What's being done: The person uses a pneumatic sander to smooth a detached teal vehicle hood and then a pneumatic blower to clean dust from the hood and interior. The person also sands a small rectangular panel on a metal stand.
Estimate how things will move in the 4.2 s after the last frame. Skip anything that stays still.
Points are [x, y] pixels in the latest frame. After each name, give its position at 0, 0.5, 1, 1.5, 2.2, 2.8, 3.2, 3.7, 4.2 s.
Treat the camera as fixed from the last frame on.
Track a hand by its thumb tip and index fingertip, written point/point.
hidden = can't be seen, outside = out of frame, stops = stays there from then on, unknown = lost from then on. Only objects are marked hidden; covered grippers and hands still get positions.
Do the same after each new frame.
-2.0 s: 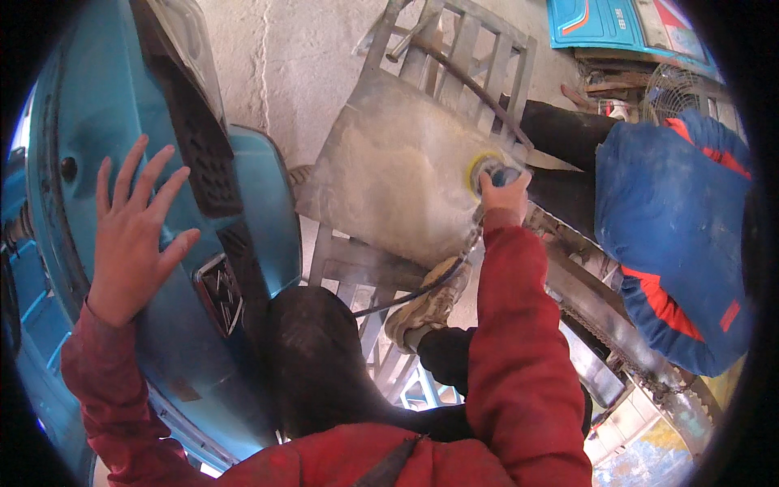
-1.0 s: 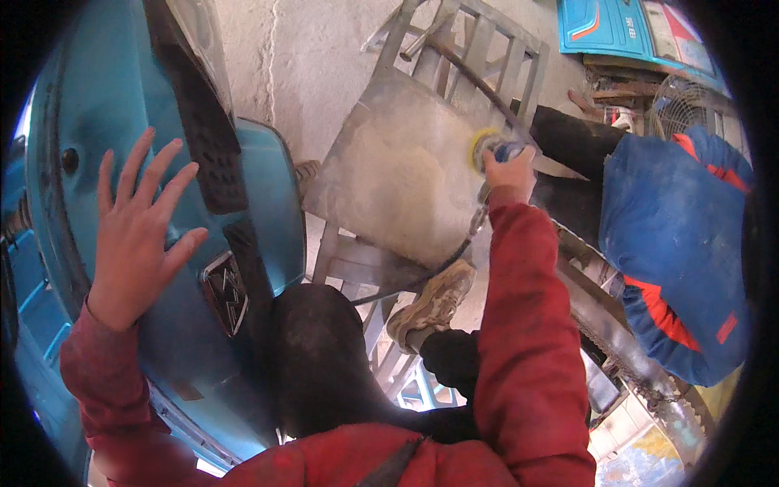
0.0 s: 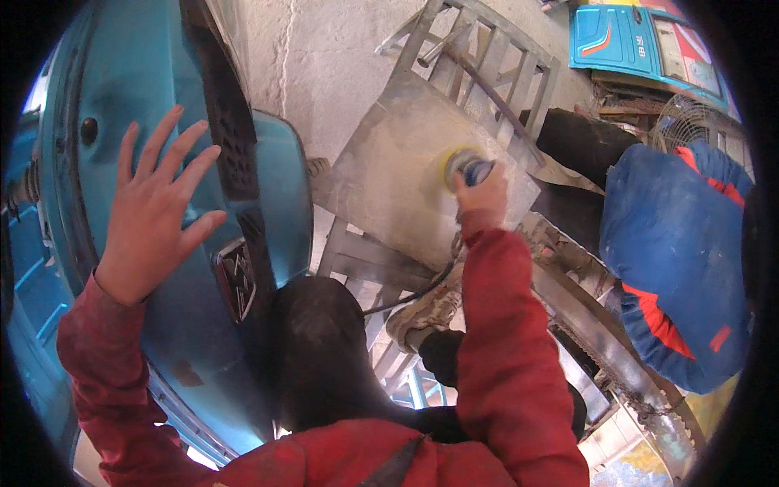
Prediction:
pneumatic sander with yellow pad and air hose: [469, 170] [498, 177] [479, 187] [498, 171] [476, 152] [451, 146] [432, 142] [434, 134] [474, 156]
right hand: [458, 179]/[496, 161] [481, 180]/[520, 173] [472, 184]/[508, 174] [485, 174]/[521, 169] [465, 154]/[502, 150] [442, 151]/[480, 134] [421, 151]/[458, 133] [424, 142]/[460, 124] [462, 157]/[498, 150]

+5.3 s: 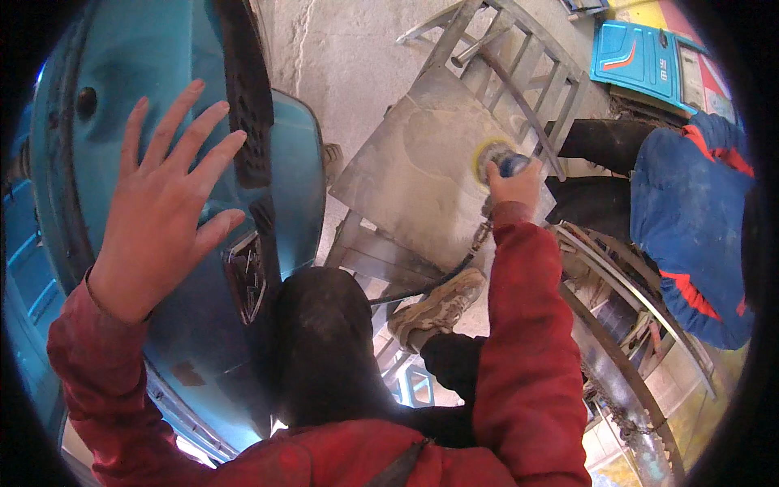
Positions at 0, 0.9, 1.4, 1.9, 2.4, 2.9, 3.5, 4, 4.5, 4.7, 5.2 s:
pneumatic sander with yellow pad and air hose: [503, 163] [486, 147] [458, 136] [452, 146] [501, 186] [506, 183] [500, 173] [506, 178] [490, 155] [513, 182] [505, 170]
left hand: [214, 211]/[232, 135] [213, 208]/[233, 132] [215, 191]/[232, 123] [422, 291]/[416, 247] [467, 265]/[457, 261] [455, 270]/[447, 264] [465, 267]/[457, 262] [467, 267]/[454, 270] [462, 264]/[452, 258] [452, 265]/[440, 262] [462, 253]/[450, 257]
right hand: [490, 159]/[525, 160] [474, 156]/[514, 148] [450, 151]/[486, 142] [436, 159]/[472, 138] [492, 191]/[528, 186] [511, 176]/[529, 176] [506, 176]/[517, 170] [512, 181]/[523, 176] [492, 158]/[502, 149] [521, 177]/[533, 177] [510, 169]/[521, 165]

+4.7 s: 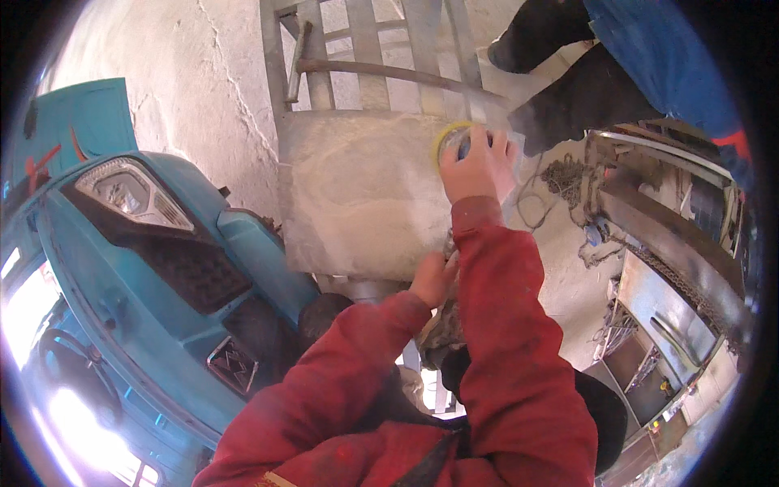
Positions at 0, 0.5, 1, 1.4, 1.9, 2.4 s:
pneumatic sander with yellow pad and air hose: [461, 146] [438, 144] [417, 143] [410, 139] [428, 135] [457, 146]
right hand: [448, 144]/[464, 132] [427, 146]/[439, 131] [423, 150]/[430, 137] [411, 145]/[425, 128] [418, 135]/[428, 123] [442, 149]/[453, 136]

